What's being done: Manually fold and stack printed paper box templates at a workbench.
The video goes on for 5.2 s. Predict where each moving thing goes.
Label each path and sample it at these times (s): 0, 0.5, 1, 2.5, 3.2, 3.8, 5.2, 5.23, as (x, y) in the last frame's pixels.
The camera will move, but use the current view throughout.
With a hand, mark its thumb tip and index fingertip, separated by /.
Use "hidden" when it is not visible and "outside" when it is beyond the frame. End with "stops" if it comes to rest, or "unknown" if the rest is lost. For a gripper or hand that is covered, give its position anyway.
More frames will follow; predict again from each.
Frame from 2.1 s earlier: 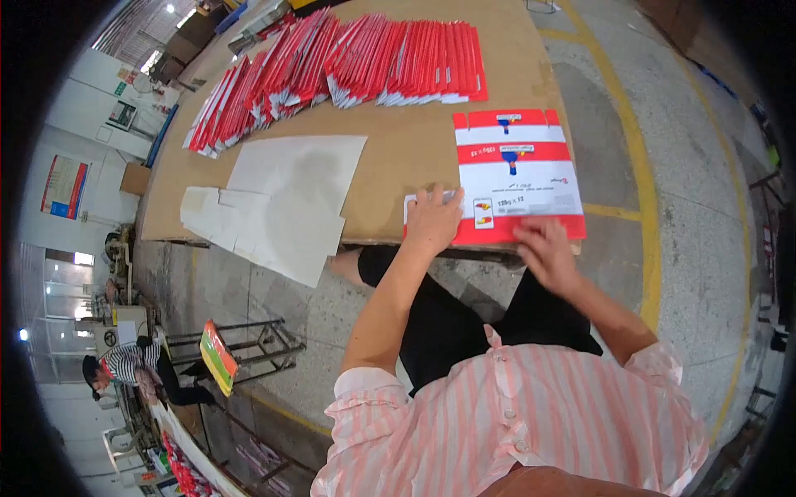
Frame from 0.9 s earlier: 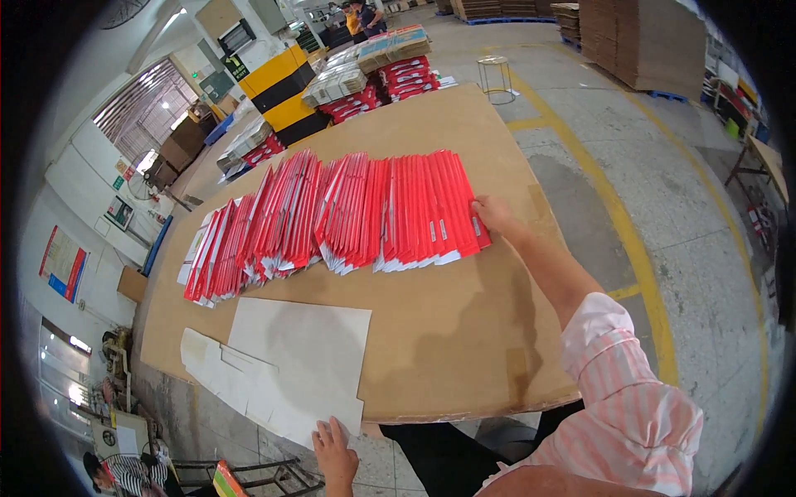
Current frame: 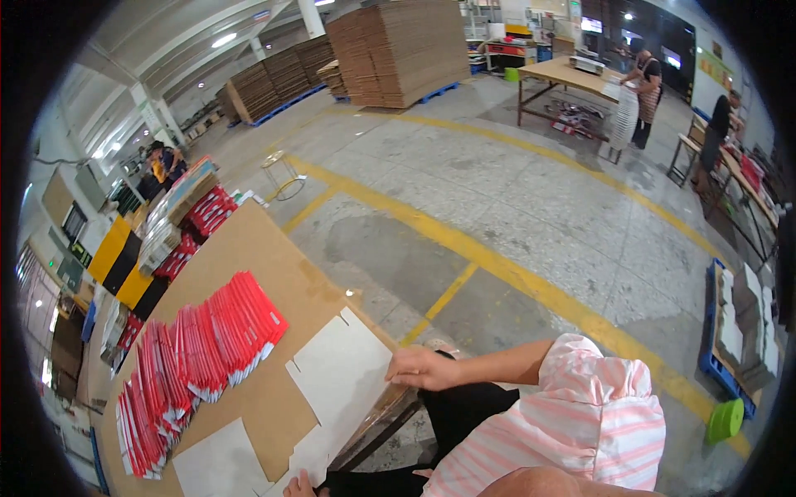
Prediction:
red and white paper box template: (330, 398) (346, 367) (343, 367) (331, 403) (327, 402) (326, 391) (261, 315) (259, 313)
red and white paper box template: (218, 470) (218, 470) (218, 470) (218, 470) (218, 470) (218, 470) (215, 495) (216, 495)
left hand: (329, 484)/(312, 470) (344, 430)/(337, 424) (327, 429)/(317, 421) (346, 457)/(331, 453) (297, 481)/(306, 476) (357, 435)/(337, 423) outside outside
right hand: (397, 387)/(390, 382) (413, 363)/(401, 345) (400, 354)/(405, 314) (395, 371)/(372, 365) (400, 370)/(373, 364) (395, 400)/(375, 383) (281, 309)/(279, 304) (280, 314)/(278, 309)

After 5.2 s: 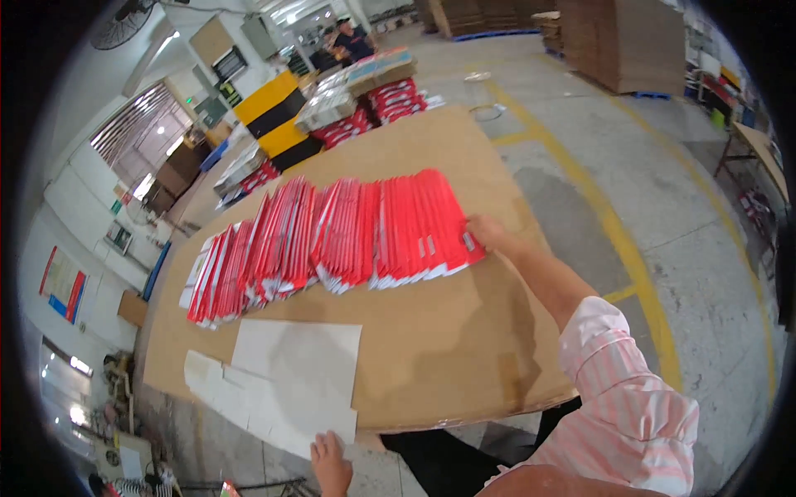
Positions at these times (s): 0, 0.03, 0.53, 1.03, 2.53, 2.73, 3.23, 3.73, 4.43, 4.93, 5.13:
red and white paper box template: (458, 224) (458, 221) (478, 217) stops
red and white paper box template: (284, 385) (284, 384) (407, 396) (420, 387) (526, 371) (524, 371) (528, 369) (532, 359) (515, 361) (522, 371) (518, 364)
red and white paper box template: hidden hidden hidden (310, 414) (416, 397) stops
left hand: (342, 458)/(331, 431) (338, 460)/(328, 435) (457, 446)/(456, 445) (512, 393)/(496, 370) (480, 391)/(468, 386) (512, 392)/(502, 386) (478, 385)/(476, 370) (552, 405)/(557, 382) (438, 406)/(426, 403) (401, 425)/(390, 411) (403, 402)/(390, 402)
right hand: (477, 226)/(475, 220) (473, 231)/(471, 223) (485, 444)/(464, 439) (509, 361)/(511, 355) (622, 374)/(614, 360) (607, 355)/(604, 324) (616, 340)/(633, 307) (562, 370)/(546, 350) (563, 369)/(551, 350) stops

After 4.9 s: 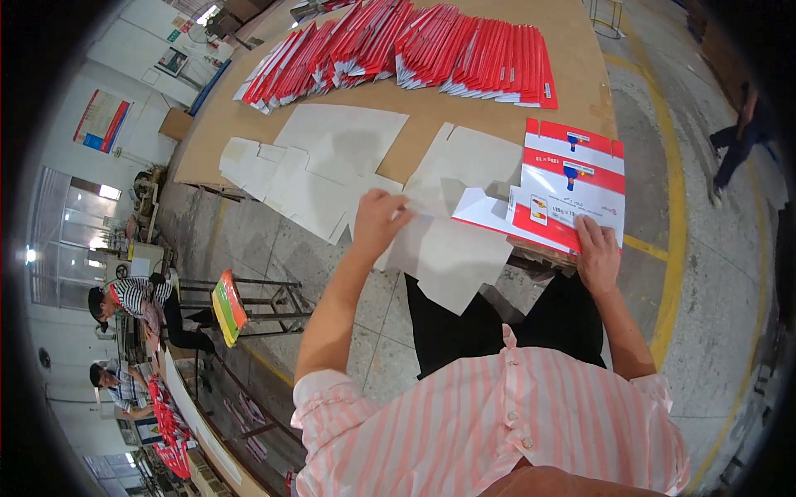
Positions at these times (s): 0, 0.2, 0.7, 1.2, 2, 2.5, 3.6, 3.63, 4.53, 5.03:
red and white paper box template: (547, 205) (545, 202) (555, 193) (559, 198) (645, 210) (608, 109) (533, 80) stops
red and white paper box template: (442, 186) (442, 186) (442, 186) (442, 186) (442, 186) (442, 186) (470, 193) (475, 191) (526, 203) (532, 197)
left hand: (413, 223)/(408, 205) (422, 206)/(410, 202) (485, 227)/(484, 207) (503, 235)/(499, 208) (516, 222)/(505, 183) (504, 238)/(496, 204) (522, 206)/(510, 175) (520, 200)/(509, 170) (490, 214)/(482, 208) (524, 231)/(535, 214)
right hand: (586, 248)/(581, 218) (584, 245)/(578, 215) (570, 250)/(569, 222) (558, 258)/(564, 228) (626, 262)/(623, 244) (649, 126)/(645, 110) (546, 157)/(542, 136) (544, 184)/(540, 160) (607, 275)/(602, 251) (601, 237)/(614, 208)

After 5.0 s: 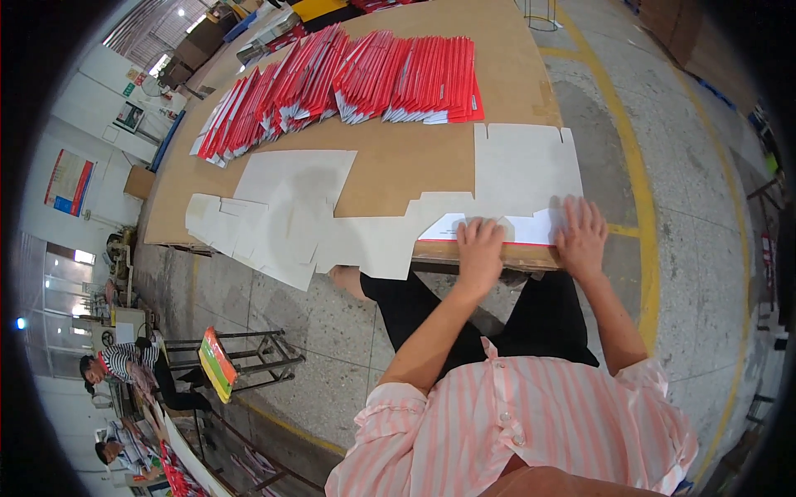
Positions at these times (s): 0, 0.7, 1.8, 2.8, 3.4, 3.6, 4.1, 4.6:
red and white paper box template: (485, 211) (504, 203) (500, 213) (508, 200) (515, 199) (522, 205) (541, 189) (494, 95)
left hand: (487, 244)/(494, 225) (504, 282)/(512, 262) (388, 274)/(385, 241) (451, 259)/(446, 237) (467, 240)/(463, 214) (476, 238)/(475, 218) (408, 214)/(398, 200) (400, 229)/(392, 215)
right hand: (565, 232)/(573, 201) (537, 243)/(525, 212) (547, 244)/(537, 219) (525, 259)/(525, 229) (522, 263)/(524, 234) (514, 299)/(511, 286) (621, 197)/(612, 180) (500, 91)/(500, 86)

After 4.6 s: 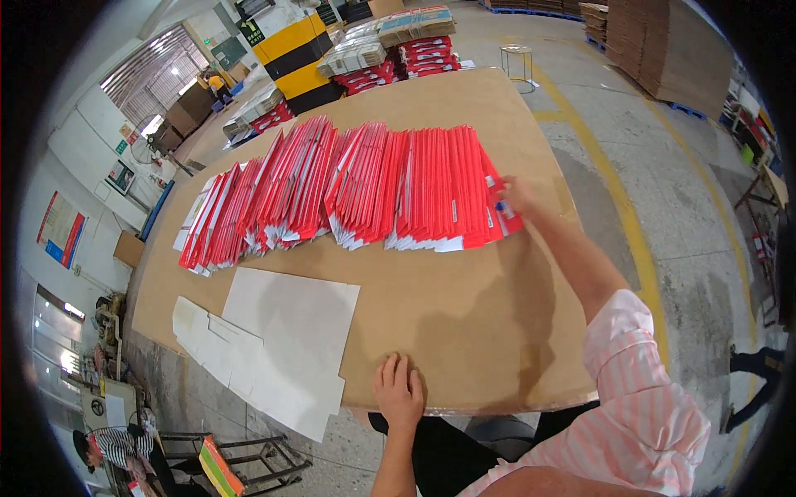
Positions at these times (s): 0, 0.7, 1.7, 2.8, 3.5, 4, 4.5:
red and white paper box template: (495, 199) (466, 200) stops
red and white paper box template: (274, 345) (274, 345) (285, 350) (424, 412) (514, 359) (515, 359) (521, 330)
left hand: (411, 375)/(401, 361) (418, 370)/(409, 356) (272, 391)/(260, 385) (353, 462)/(311, 462) (480, 389)/(471, 383) (485, 391)/(493, 368) (538, 399)/(549, 377)
right hand: (501, 192)/(499, 185) (501, 182)/(501, 174) (461, 348)/(451, 334) (491, 441)/(473, 437) (611, 383)/(605, 367) (597, 357)/(613, 323) (556, 374)/(550, 348)

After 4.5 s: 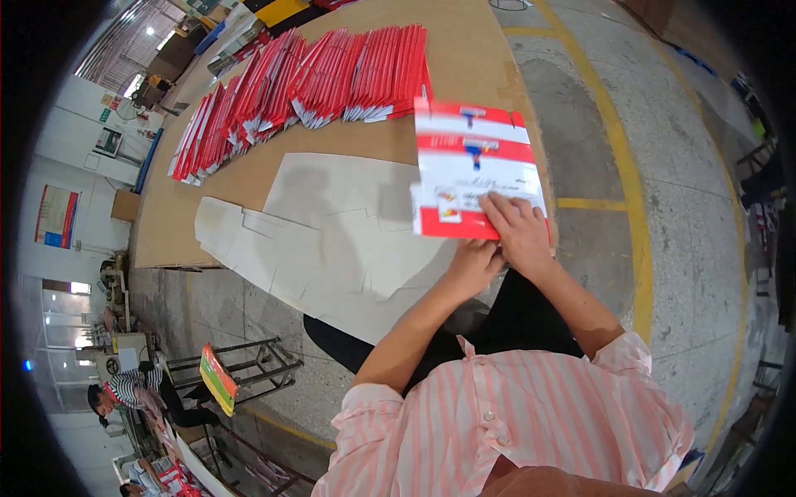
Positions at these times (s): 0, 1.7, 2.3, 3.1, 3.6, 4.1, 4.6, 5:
red and white paper box template: (473, 186) (467, 207) (476, 191) (532, 187) (514, 114) (434, 80) (425, 78) (425, 78)
red and white paper box template: (323, 230) (323, 230) (323, 230) (323, 230) (323, 230) (323, 230) (313, 246) (332, 279)
left hand: (492, 258)/(501, 233) (366, 258)/(358, 253) (434, 258)/(428, 236) (470, 233)/(464, 205) (414, 241)/(401, 217) (415, 242)/(402, 219) (334, 275)/(316, 261) (315, 318)/(292, 307)
right hand: (507, 229)/(493, 196) (529, 235)/(514, 206) (502, 253)/(503, 219) (529, 257)/(526, 245) (590, 112)/(575, 95) (440, 89)/(445, 83) (421, 331)/(389, 321) (410, 288)/(395, 278)

